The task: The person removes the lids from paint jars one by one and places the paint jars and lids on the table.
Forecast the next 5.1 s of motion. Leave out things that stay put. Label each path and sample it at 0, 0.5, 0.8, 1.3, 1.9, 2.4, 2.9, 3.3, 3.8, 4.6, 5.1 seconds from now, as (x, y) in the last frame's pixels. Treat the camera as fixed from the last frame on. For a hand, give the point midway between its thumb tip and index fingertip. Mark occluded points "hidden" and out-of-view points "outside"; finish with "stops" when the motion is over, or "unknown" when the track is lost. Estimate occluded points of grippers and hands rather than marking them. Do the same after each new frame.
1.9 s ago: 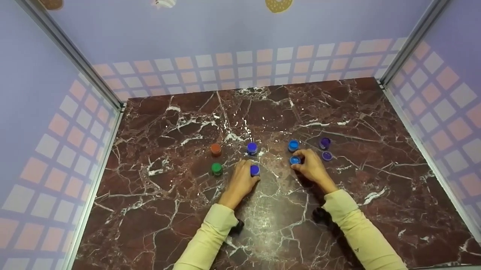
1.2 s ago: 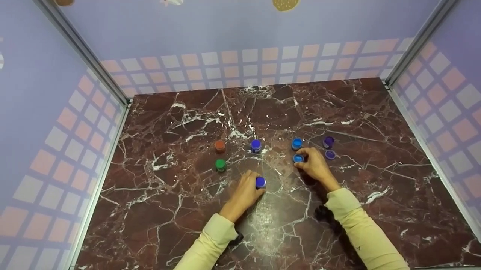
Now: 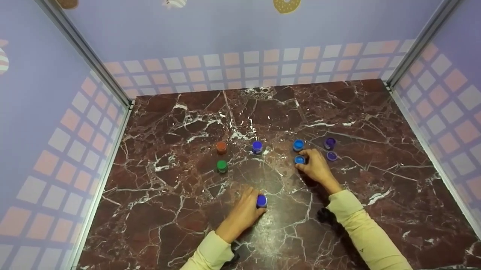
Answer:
right hand: (297, 157) (299, 157) (294, 162) (268, 185) (255, 199) (254, 199) (255, 198) (254, 198) (254, 202) (260, 188) (256, 194)

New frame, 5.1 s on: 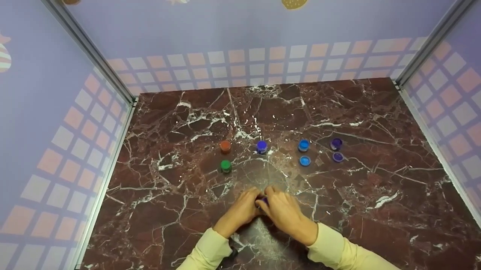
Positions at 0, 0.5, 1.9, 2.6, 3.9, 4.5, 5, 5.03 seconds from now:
right hand: (260, 195) (261, 198) (262, 197) (258, 195) (259, 203) (263, 197) (269, 183) (269, 184)

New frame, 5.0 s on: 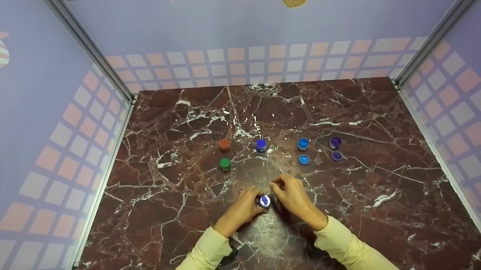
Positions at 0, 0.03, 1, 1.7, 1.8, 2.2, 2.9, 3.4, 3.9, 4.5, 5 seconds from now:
right hand: (268, 181) (268, 182) (259, 196) (259, 202) (259, 202) (259, 202) (269, 182) (260, 194) (260, 196) (258, 199) (259, 203)

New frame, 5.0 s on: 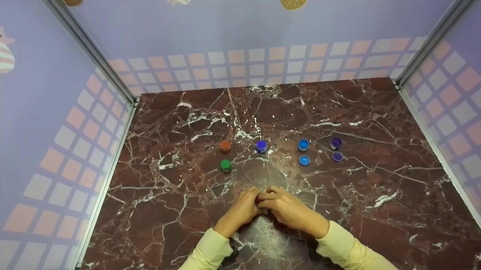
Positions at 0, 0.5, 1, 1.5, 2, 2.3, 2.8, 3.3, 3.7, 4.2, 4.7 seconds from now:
right hand: (260, 204) (270, 188) (269, 183) (261, 196) (261, 197) (259, 199) (259, 203) (261, 196) (268, 184) (260, 197) (261, 198)

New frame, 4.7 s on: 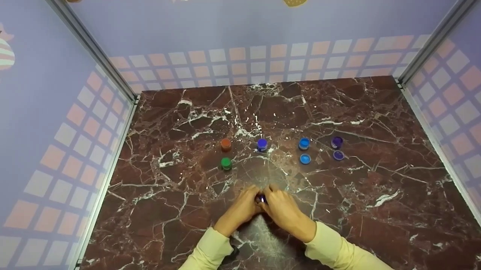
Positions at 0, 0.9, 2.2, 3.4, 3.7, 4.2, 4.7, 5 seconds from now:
dark blue paint jar: (262, 201) (260, 201) (265, 202) (266, 200) (268, 200) (276, 197) (290, 193) (299, 190)
dark blue paint jar lid: (262, 200) (261, 201) (274, 192) (301, 188) (306, 190) (318, 192) (325, 193) (326, 193)
left hand: (261, 201) (262, 199) (264, 201) (266, 196) (268, 198) (275, 196) (290, 191) (297, 188)
right hand: (261, 196) (261, 198) (271, 186) (297, 184) (302, 186) (310, 188) (316, 189) (320, 190)

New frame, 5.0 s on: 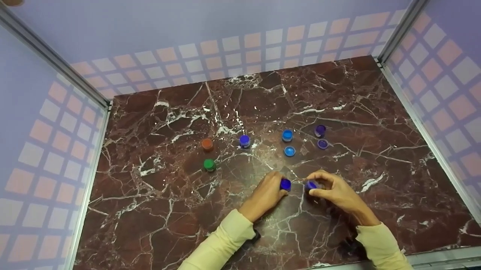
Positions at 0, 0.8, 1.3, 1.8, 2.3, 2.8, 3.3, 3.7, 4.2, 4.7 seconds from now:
dark blue paint jar: (285, 184) (312, 172) (322, 164) (328, 158) stops
dark blue paint jar lid: (312, 185) (331, 174) (338, 173) (340, 171) (339, 172) (333, 172) (329, 171) stops
left hand: (283, 183) (308, 169) (318, 162) (324, 157) (325, 155) (322, 155) (322, 154) (319, 152) (314, 154) (273, 139)
right hand: (306, 183) (324, 171) (332, 169) (333, 167) (332, 168) (328, 167) (325, 167) stops

